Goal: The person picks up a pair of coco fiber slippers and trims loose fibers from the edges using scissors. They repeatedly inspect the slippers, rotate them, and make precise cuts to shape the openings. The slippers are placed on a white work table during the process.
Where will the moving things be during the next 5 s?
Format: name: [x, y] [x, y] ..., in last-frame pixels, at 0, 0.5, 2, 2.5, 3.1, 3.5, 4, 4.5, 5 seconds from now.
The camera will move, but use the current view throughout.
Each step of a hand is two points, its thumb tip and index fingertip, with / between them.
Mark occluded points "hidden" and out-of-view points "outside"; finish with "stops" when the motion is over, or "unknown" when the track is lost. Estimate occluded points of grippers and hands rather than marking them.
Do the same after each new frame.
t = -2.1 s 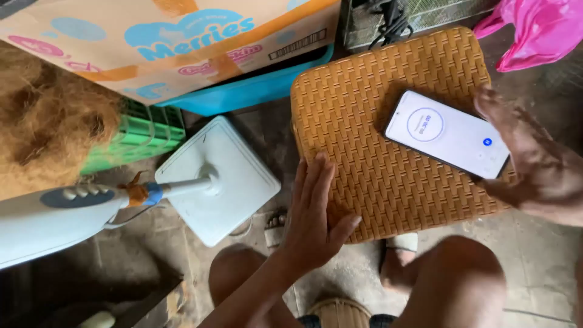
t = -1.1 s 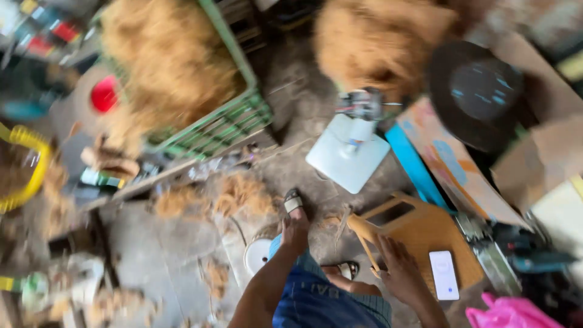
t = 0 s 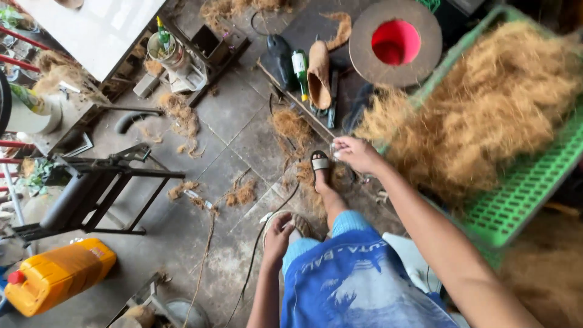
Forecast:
coco fiber slipper with frayed opening: [319, 75] [318, 72] outside [164, 3] [140, 13] [171, 18] [152, 7] outside [154, 3]
left hand: [294, 224]/[289, 213] [307, 92]/[295, 83] outside outside [87, 9]/[77, 2] [92, 16]/[97, 15] [89, 18]/[94, 15] [95, 1]/outside [139, 26]/outside
right hand: [337, 156]/[334, 141] [318, 103]/[319, 95] [198, 10]/[216, 30] [174, 7]/[197, 17] outside [179, 25]/outside outside outside [158, 11]/[149, 8]

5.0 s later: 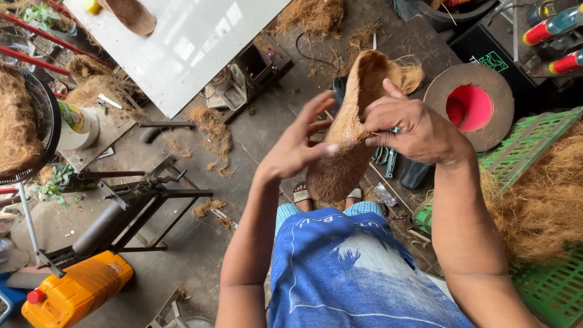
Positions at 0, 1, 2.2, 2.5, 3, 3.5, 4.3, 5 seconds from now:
coco fiber slipper with frayed opening: [351, 128] [355, 95] [348, 123] [350, 127] [354, 140] [351, 151] [321, 162] [319, 145]
left hand: [338, 153]/[329, 91] [377, 141]/[323, 87] [366, 154]/[348, 108] [366, 156]/[345, 110] [359, 154]/[358, 126] [338, 134]/[357, 135] [303, 131]/[350, 146] [295, 124]/[332, 121]
right hand: [363, 143]/[351, 137] [355, 128]/[371, 131] [358, 116]/[366, 97] [355, 106]/[362, 98] [361, 96]/[378, 114] [374, 81]/[377, 94] [466, 49]/[453, 51] [352, 146]/[350, 119]

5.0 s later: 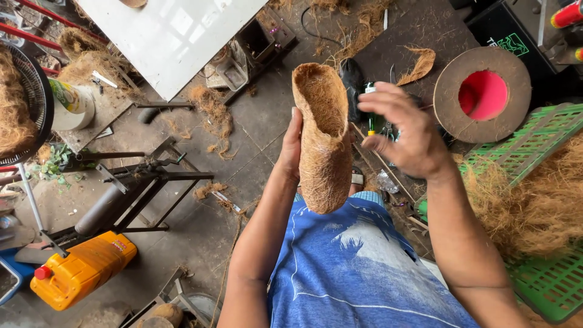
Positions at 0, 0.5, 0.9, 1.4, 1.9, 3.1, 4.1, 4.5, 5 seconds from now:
coco fiber slipper with frayed opening: [323, 137] [322, 127] [298, 109] [310, 132] [308, 122] [331, 146] [349, 112] [297, 91] [173, 90]
left hand: [298, 113]/[339, 110] [303, 108]/[324, 100] [323, 133]/[286, 98] [331, 156]/[264, 131] [287, 111]/[298, 102] [332, 141]/[332, 143] [359, 136]/[332, 104] [273, 131]/[232, 112] [169, 98]/[162, 99]
right hand: [360, 141]/[358, 111] [331, 149]/[342, 143] [351, 105]/[355, 89] [338, 94]/[329, 85] [324, 123]/[324, 123] [343, 134]/[344, 138] [348, 129]/[360, 117] [326, 98]/[334, 110] [209, 96]/[203, 87]

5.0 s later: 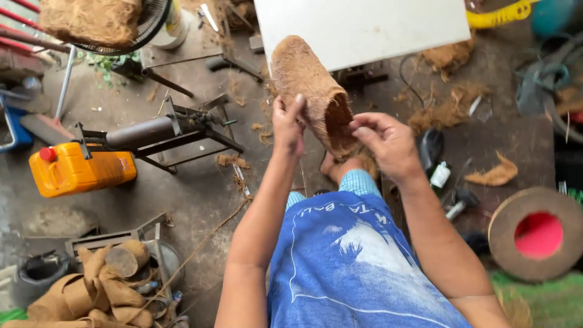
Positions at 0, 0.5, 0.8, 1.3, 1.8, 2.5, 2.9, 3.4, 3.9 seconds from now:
coco fiber slipper with frayed opening: [315, 96] [271, 10] outside outside outside outside outside outside outside
left hand: [302, 96]/[287, 88] [254, 3]/[252, 9] outside outside outside outside outside outside outside
right hand: [357, 129]/[355, 117] outside outside outside outside outside outside outside outside

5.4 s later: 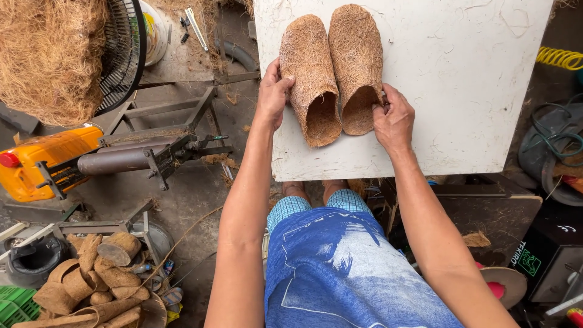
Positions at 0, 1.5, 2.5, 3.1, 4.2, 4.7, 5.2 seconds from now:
coco fiber slipper with frayed opening: [310, 80] [311, 81] [311, 82] [294, 94] [321, 269] [331, 267] [336, 282]
coco fiber slipper with smooth opening: [356, 68] [355, 70] [356, 70] [352, 81] stops
left hand: [291, 82]/[285, 55] [294, 82]/[286, 55] [295, 82]/[287, 55] [276, 108]/[253, 89] [323, 256]/[322, 248] [336, 264]/[340, 268] [353, 291]/[347, 275]
right hand: [379, 107]/[385, 83] [376, 107]/[380, 85] [375, 108]/[380, 85] [381, 124]/[381, 112] [342, 259]/[333, 262] [351, 253]/[347, 259] [350, 281]/[347, 273]

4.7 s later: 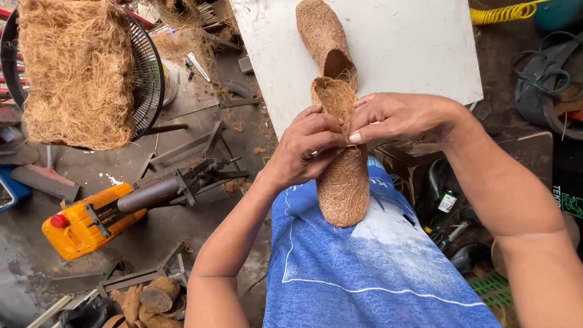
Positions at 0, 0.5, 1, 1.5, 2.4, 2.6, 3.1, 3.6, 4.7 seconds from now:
coco fiber slipper with frayed opening: [341, 155] [344, 149] [352, 142] [357, 140] [376, 47] [369, 43] [369, 42] [368, 32] [437, 131]
left hand: [343, 147]/[346, 146] [352, 129]/[350, 139] [358, 139]/[352, 144] [363, 140]/[359, 141] [374, 124]/[344, 55] [369, 117]/[337, 53] [370, 114]/[343, 55] [375, 107]/[342, 51] [412, 168]/[432, 102]
right hand: [353, 137]/[353, 150] [356, 150]/[354, 152] [365, 145]/[361, 149] [375, 149]/[377, 146] [361, 96]/[375, 102] [370, 81]/[371, 96] [369, 70]/[373, 89] [363, 61]/[379, 75] [461, 140]/[435, 144]

